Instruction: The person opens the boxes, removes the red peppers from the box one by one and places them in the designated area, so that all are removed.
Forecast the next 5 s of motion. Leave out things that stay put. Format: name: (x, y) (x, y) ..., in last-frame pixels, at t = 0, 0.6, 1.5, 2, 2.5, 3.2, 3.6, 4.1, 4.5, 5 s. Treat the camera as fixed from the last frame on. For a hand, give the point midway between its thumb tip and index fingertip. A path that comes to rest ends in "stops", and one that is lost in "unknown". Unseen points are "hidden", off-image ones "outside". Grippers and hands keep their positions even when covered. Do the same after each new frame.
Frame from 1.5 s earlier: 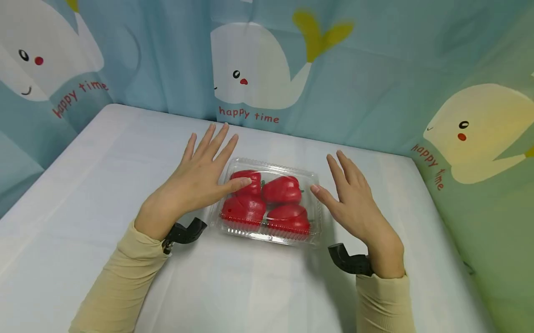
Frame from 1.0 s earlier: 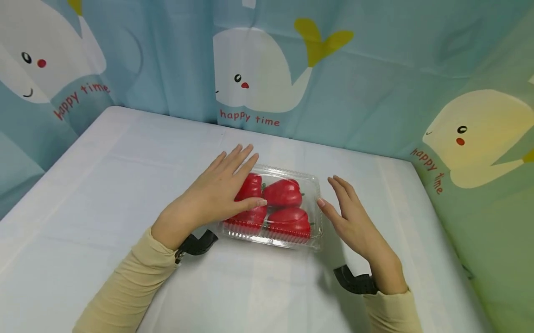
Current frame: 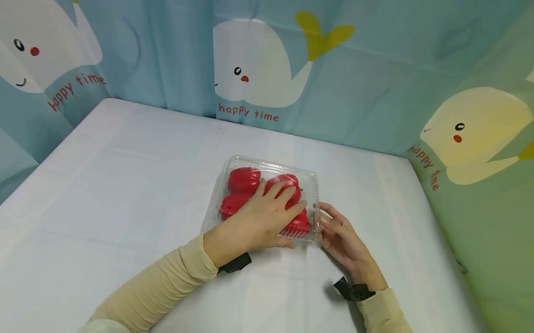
clear plastic clamshell box: (264, 199) (265, 199) (267, 197) (267, 197) (266, 197) (268, 192) (268, 193) (274, 188) (279, 188) (273, 181)
left hand: (309, 225) (316, 226) (315, 216) (321, 216) (326, 214) (323, 216) (276, 208) (278, 200) (268, 178) (250, 123)

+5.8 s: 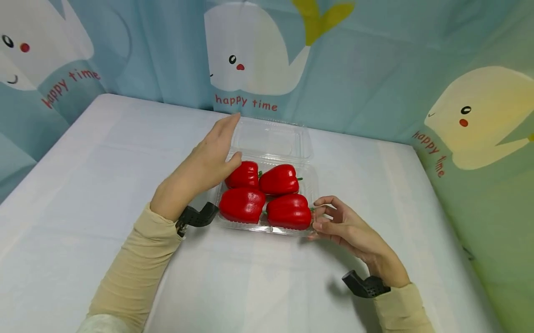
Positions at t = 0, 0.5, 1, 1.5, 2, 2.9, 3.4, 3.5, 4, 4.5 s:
red bell pepper: (289, 212) (289, 212) (287, 212) (288, 213) (289, 211) (291, 208) (293, 205) (294, 205) (298, 205) (311, 199)
left hand: (250, 136) (251, 184) (250, 193) (251, 193) unknown
right hand: (324, 215) (329, 205) (300, 202) (291, 212) (292, 211) (296, 206) (298, 203) (301, 202) (305, 199) (317, 194)

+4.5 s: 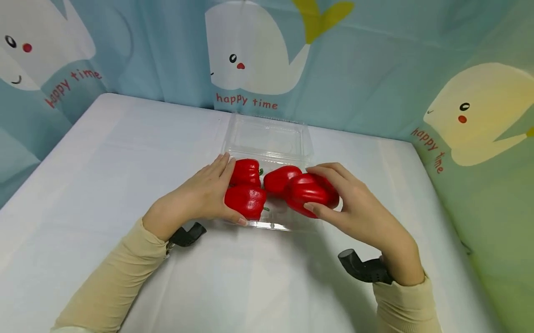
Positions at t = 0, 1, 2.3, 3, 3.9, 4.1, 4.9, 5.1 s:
red bell pepper: (311, 194) (340, 168) (334, 172) stops
right hand: (317, 190) (348, 162) (343, 168) (344, 171) (300, 178) (287, 183) (282, 187) (282, 188)

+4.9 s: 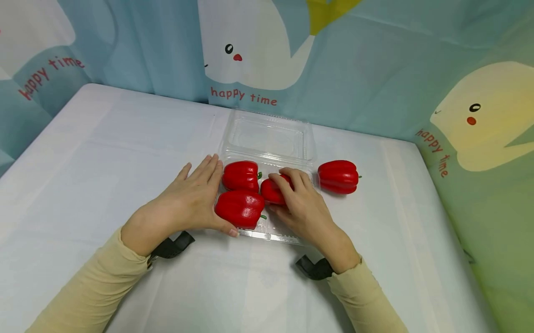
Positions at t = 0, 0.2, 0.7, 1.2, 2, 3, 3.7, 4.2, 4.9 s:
red bell pepper: (280, 190) (281, 190) (285, 187) (297, 179) (329, 170) (373, 164) (389, 172) (387, 178) (381, 182)
right hand: (281, 192) (281, 193) (287, 189) (303, 179) (336, 167) (379, 160) (395, 168) (393, 176) (385, 180)

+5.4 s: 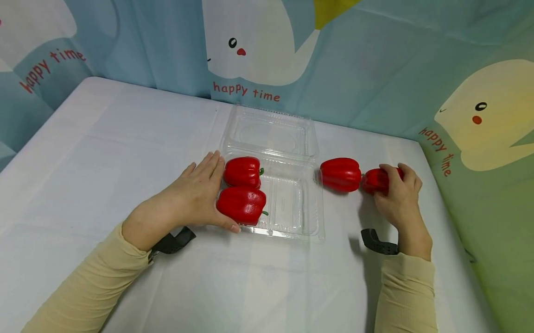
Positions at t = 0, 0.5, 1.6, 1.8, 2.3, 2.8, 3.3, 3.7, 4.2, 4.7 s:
red bell pepper: (241, 205) (241, 205) (241, 205) (241, 205) (241, 205) (241, 205) (241, 203) (241, 204) (245, 204) (268, 204)
right hand: (392, 180) (391, 173) (366, 159) (359, 160) (323, 169) (277, 192) (258, 205) (258, 204) (262, 203) (284, 201)

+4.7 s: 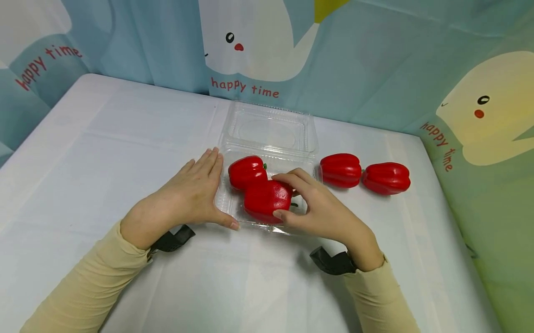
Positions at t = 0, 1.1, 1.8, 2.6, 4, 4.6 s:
red bell pepper: (268, 201) (284, 198) (284, 201) (296, 191) (344, 187) (350, 196)
right hand: (284, 198) (289, 196) (283, 200) (298, 191) (347, 182) (351, 190)

